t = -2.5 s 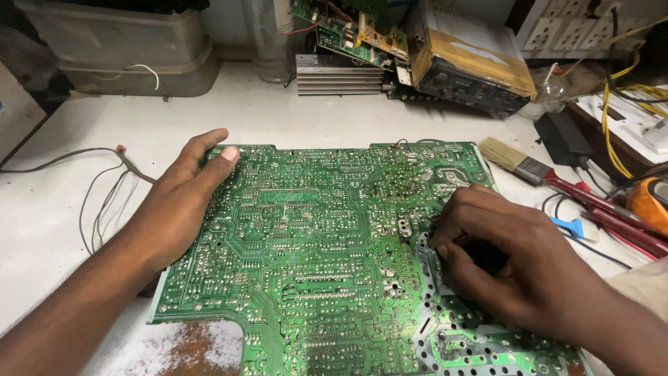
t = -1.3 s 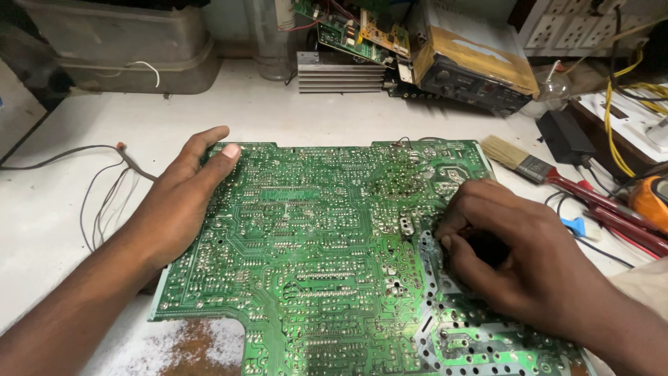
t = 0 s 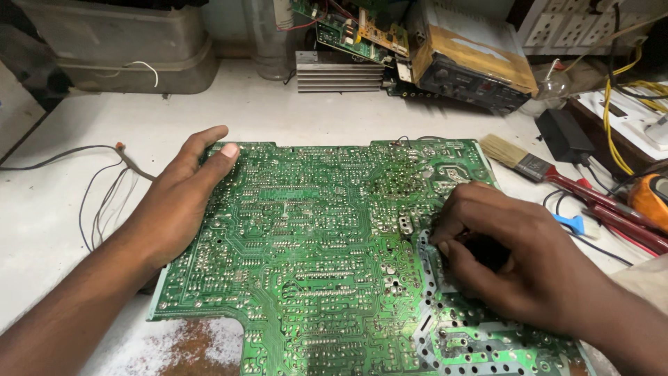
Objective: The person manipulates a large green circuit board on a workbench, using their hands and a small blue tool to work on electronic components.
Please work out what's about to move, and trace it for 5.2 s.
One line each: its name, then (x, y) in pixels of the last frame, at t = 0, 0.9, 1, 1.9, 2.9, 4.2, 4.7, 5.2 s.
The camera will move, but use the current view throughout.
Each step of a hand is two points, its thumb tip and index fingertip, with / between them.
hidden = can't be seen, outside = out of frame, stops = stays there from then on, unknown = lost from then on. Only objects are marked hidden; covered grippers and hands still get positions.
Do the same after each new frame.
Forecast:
small copper-colored metal scraper blade: hidden hidden (449, 227) (446, 232) (446, 226) (447, 235) (436, 236) (438, 236)
right hand: (450, 259)/(446, 244) (449, 256)/(443, 240) (445, 242)/(442, 230) (445, 249)/(441, 238) (446, 242)/(449, 231) (447, 250)/(445, 238) (439, 249)/(440, 241) (440, 250)/(442, 242)

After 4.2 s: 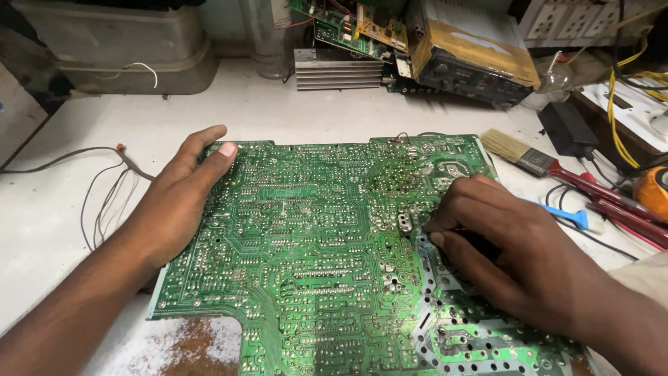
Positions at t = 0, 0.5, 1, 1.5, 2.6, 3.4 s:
small copper-colored metal scraper blade: (445, 231) (434, 232) (436, 232) (437, 225) (435, 238) (466, 256)
right hand: (445, 246)/(442, 234) (436, 245)/(437, 237) (437, 246)/(440, 238) (437, 238)/(440, 232) (439, 252)/(443, 243) (504, 227)/(490, 208)

